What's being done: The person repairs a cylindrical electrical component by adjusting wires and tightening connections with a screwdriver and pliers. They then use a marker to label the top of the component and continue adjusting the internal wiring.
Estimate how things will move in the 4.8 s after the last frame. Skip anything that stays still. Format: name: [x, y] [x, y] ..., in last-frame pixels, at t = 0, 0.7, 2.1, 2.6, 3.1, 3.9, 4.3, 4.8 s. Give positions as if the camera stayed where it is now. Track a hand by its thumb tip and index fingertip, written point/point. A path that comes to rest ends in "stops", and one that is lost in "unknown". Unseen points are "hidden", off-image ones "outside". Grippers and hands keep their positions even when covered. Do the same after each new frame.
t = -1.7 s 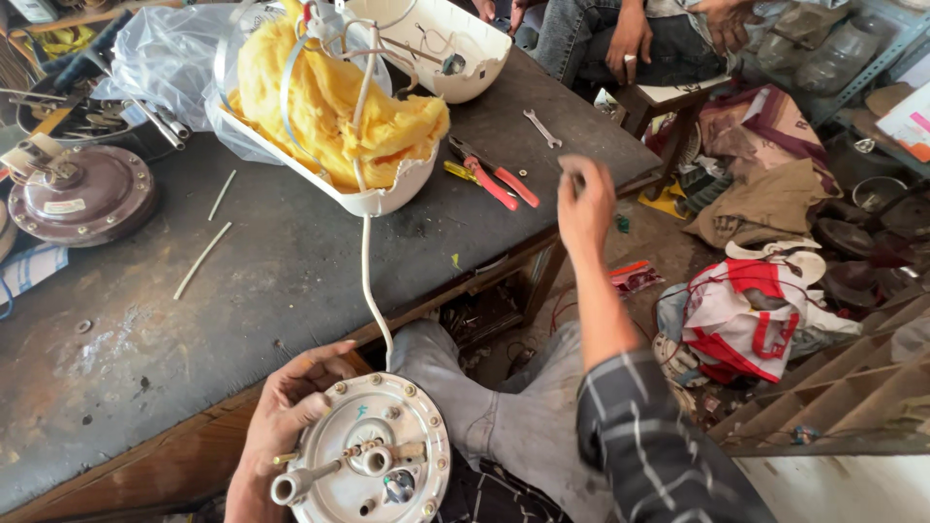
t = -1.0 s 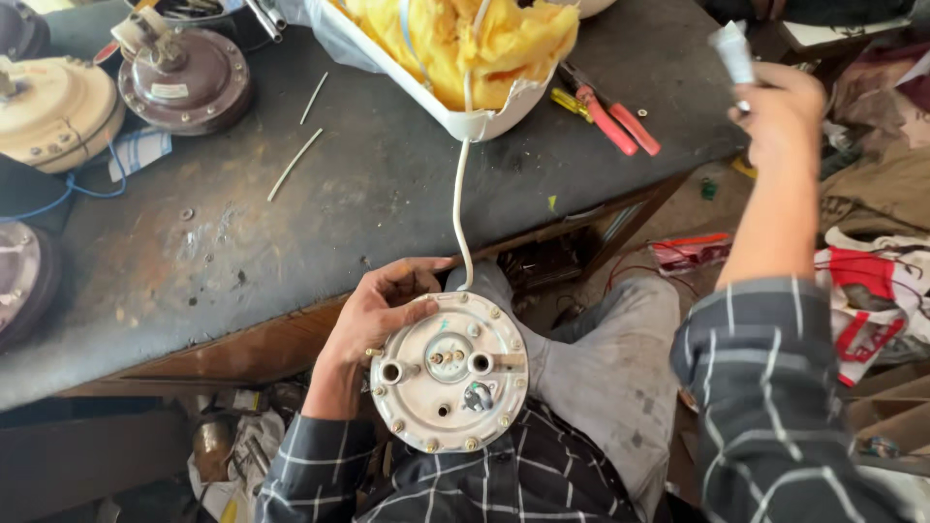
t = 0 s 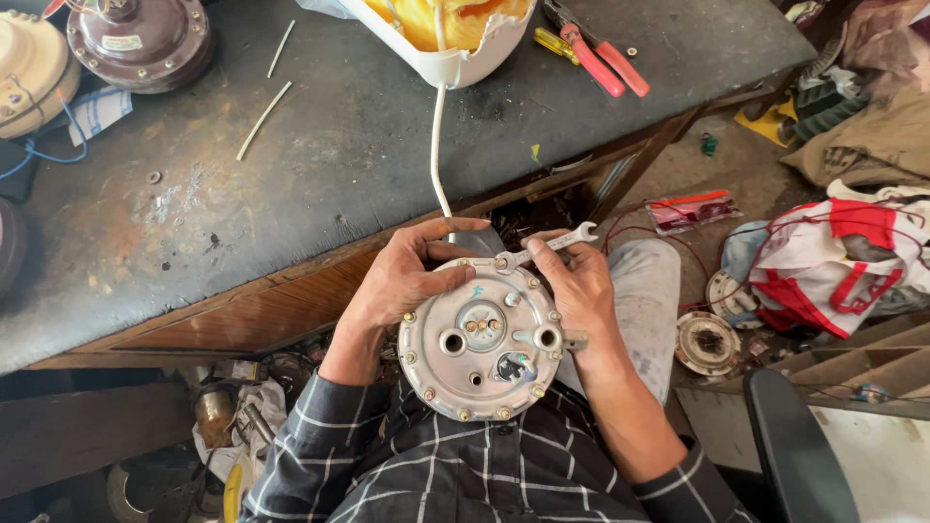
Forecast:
steel cylindrical heater tank with pipes: [480, 337] [490, 333] [300, 248] [214, 82] [190, 56] [181, 62] [197, 73] [211, 64]
small silver wrench: [548, 245] [538, 235] [441, 63] outside outside outside outside outside
left hand: [470, 275]/[484, 226] [491, 363]/[433, 225] [232, 189]/outside outside outside outside outside outside
right hand: [537, 243]/[528, 243] [529, 232]/[520, 229] [433, 51]/[428, 57] outside outside outside outside outside

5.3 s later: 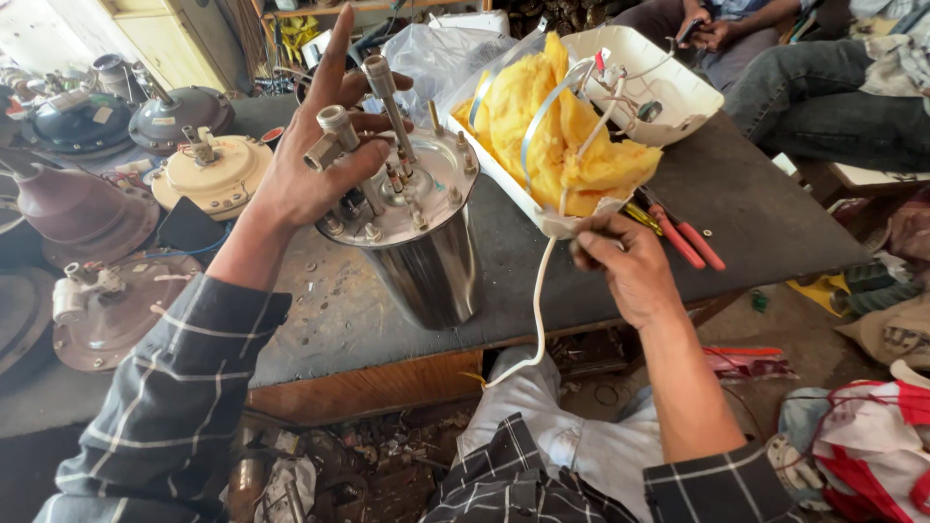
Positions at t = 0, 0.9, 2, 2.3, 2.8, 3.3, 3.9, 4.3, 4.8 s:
steel cylindrical heater tank with pipes: [417, 232] [412, 236] [418, 231] [424, 235] [426, 228] [420, 233] [439, 221] [434, 218] [445, 221]
small silver wrench: [599, 237] [531, 189] [523, 188] [529, 203] [524, 150] [503, 160] [539, 170] [578, 150] [575, 213]
left hand: [383, 152]/[337, 16] [398, 183]/[382, 39] [396, 158]/[403, 67] [397, 179]/[411, 71] [393, 166]/[414, 70] [387, 168]/[413, 67] [419, 146]/[456, 64] [417, 135]/[429, 65] [443, 127]/[408, 48]
right hand: [583, 237]/[579, 228] [564, 190]/[540, 183] [499, 189]/[534, 191] [507, 204]/[548, 200] [521, 69]/[554, 106] [505, 79]/[521, 130] [538, 123]/[545, 157] [610, 143]/[586, 149] [570, 225]/[568, 190]

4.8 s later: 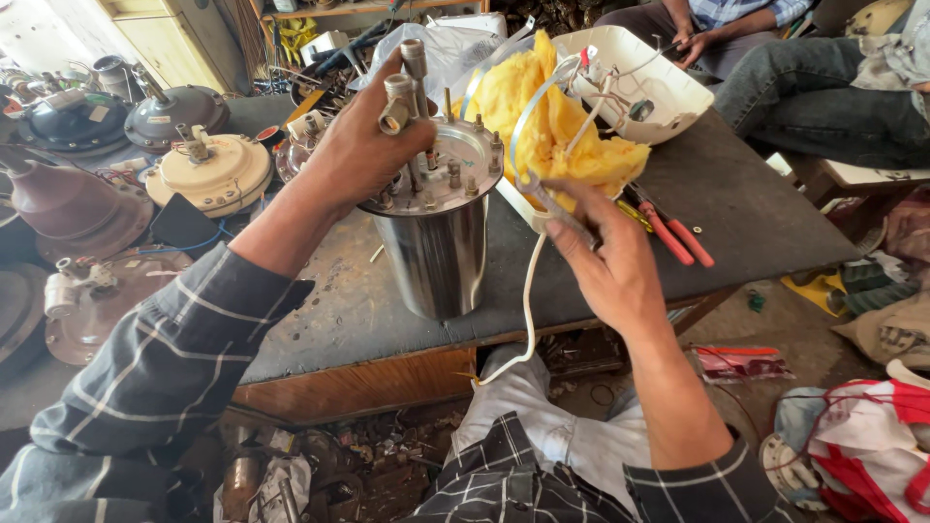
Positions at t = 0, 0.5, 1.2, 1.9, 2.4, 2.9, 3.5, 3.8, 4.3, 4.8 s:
steel cylindrical heater tank with pipes: [434, 222] [432, 227] [435, 235] [426, 216] [415, 210] [428, 232] [498, 352] [539, 389] [605, 436] [657, 510]
small silver wrench: [561, 212] [542, 192] [533, 199] [613, 111] [568, 286] [613, 335] [662, 382] [615, 392] [647, 328] [680, 261]
left hand: [429, 130]/[395, 55] [435, 146]/[399, 57] [436, 162]/[425, 65] [408, 133]/[406, 60] [380, 122]/[370, 76] [415, 157]/[416, 85] [448, 261]/[467, 148] [516, 331]/[541, 197] [626, 424]/[673, 293] [648, 490]/[697, 393]
right hand: [556, 224]/[554, 190] [537, 198]/[530, 174] [541, 206]/[569, 210] [604, 108]/[611, 165] [586, 290]/[580, 312] [637, 346]/[621, 355] [679, 396]/[663, 382] [641, 417]/[603, 408] [694, 416]/[660, 400] [684, 291]/[667, 282]

